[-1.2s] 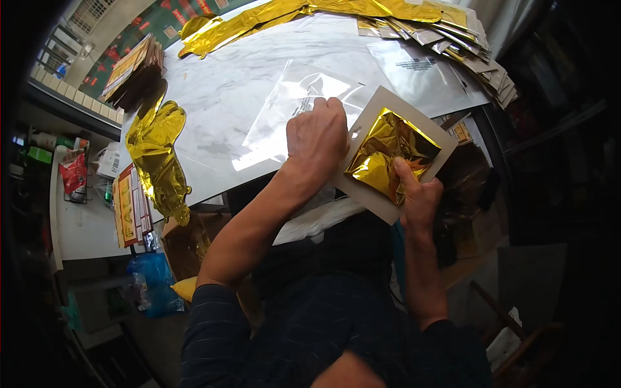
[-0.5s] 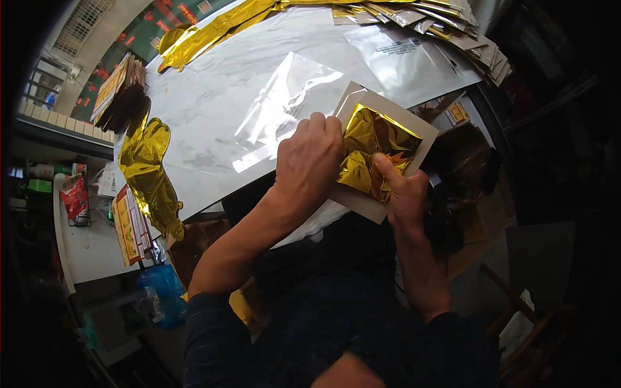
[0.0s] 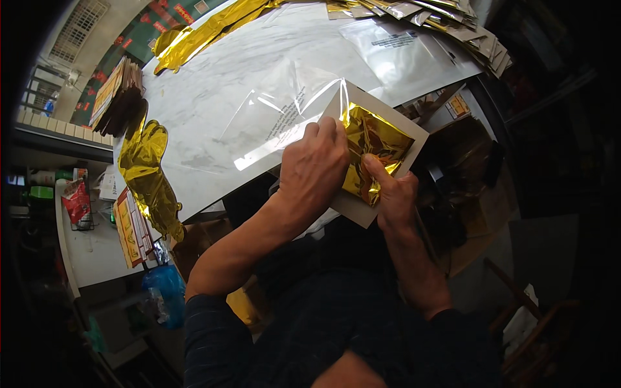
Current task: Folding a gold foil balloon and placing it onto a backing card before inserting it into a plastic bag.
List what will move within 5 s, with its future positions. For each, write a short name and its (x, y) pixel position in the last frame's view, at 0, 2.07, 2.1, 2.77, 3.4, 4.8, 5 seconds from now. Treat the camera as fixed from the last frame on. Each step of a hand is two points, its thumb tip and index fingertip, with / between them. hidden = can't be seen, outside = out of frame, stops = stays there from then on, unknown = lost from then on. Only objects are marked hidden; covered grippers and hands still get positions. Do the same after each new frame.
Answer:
folded gold foil balloon on backing card: (371, 153) (308, 143) (309, 142) (310, 150) (306, 157) (307, 168) (302, 171)
clear plastic bag with warning text: (288, 118) (298, 129) (298, 129) (303, 133) (299, 140) (305, 166) (302, 173)
left hand: (333, 150)/(338, 124) (299, 177)/(300, 144) (297, 178)/(298, 145) (309, 203)/(299, 165) (316, 217)/(324, 213) (293, 228)/(274, 209) (289, 225)/(284, 211)
right hand: (368, 158)/(373, 146) (331, 191)/(319, 188) (334, 193)/(322, 185) (348, 180)/(347, 165) (326, 190)/(328, 181) (340, 209)/(333, 217) (335, 220)/(326, 219)

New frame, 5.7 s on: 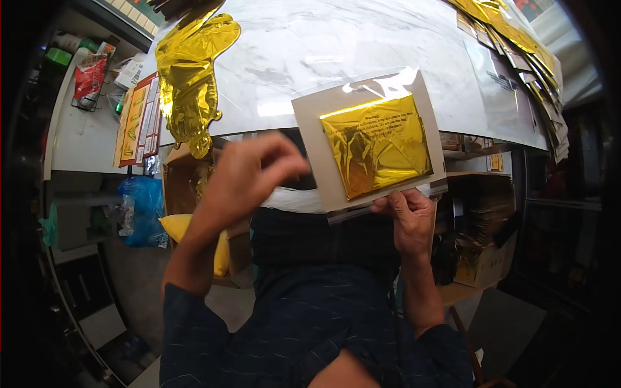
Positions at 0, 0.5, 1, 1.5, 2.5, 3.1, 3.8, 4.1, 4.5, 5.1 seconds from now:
folded gold foil balloon on backing card: (372, 144) (367, 138) (374, 137) (378, 135) (362, 130) (351, 93) (344, 76) stops
clear plastic bag with warning text: (372, 144) (369, 138) (375, 137) (377, 137) (362, 132) (350, 94) (347, 78) stops
thin translucent straw: hidden hidden hidden hidden hidden hidden hidden (417, 15) (450, 109) (433, 122)
left hand: (304, 166)/(302, 165) (373, 62)/(369, 78) (358, 56)/(359, 76) (346, 75)/(349, 82) (345, 55)/(354, 63) (336, 35)/(326, 47) (372, 98)/(382, 47) (364, 93)/(360, 37) (366, 122)/(373, 56) (364, 127)/(380, 61)
right hand: (391, 192)/(383, 193) (395, 186)/(387, 190) (400, 181)/(393, 186) (405, 179)/(397, 181) (388, 176)/(382, 175) (387, 137)/(381, 147) (411, 10)/(412, 9) (428, 20)/(428, 15) (470, 118)/(470, 112) (440, 139)/(447, 135)

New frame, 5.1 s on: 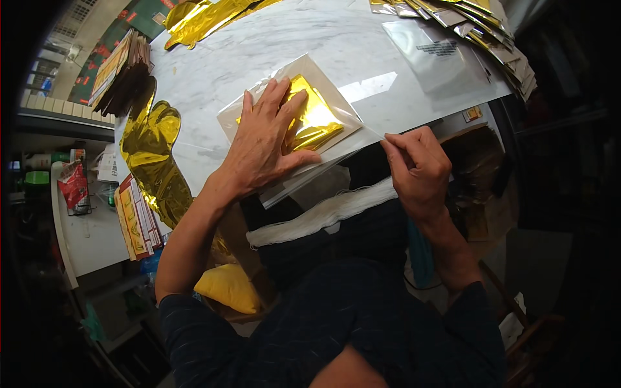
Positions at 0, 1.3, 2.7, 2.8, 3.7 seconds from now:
folded gold foil balloon on backing card: (294, 117) (304, 121) stops
clear plastic bag with warning text: (297, 127) (307, 131) stops
thin translucent straw: (374, 132) (377, 148) (355, 138) (362, 138) (359, 134)
left hand: (315, 159)/(305, 93) (331, 170)/(319, 104) (336, 168)/(337, 110) (337, 167)/(337, 110) (343, 164)/(343, 113)
right hand: (387, 144)/(391, 138) (394, 164)/(397, 160) (371, 145)/(372, 141) stops

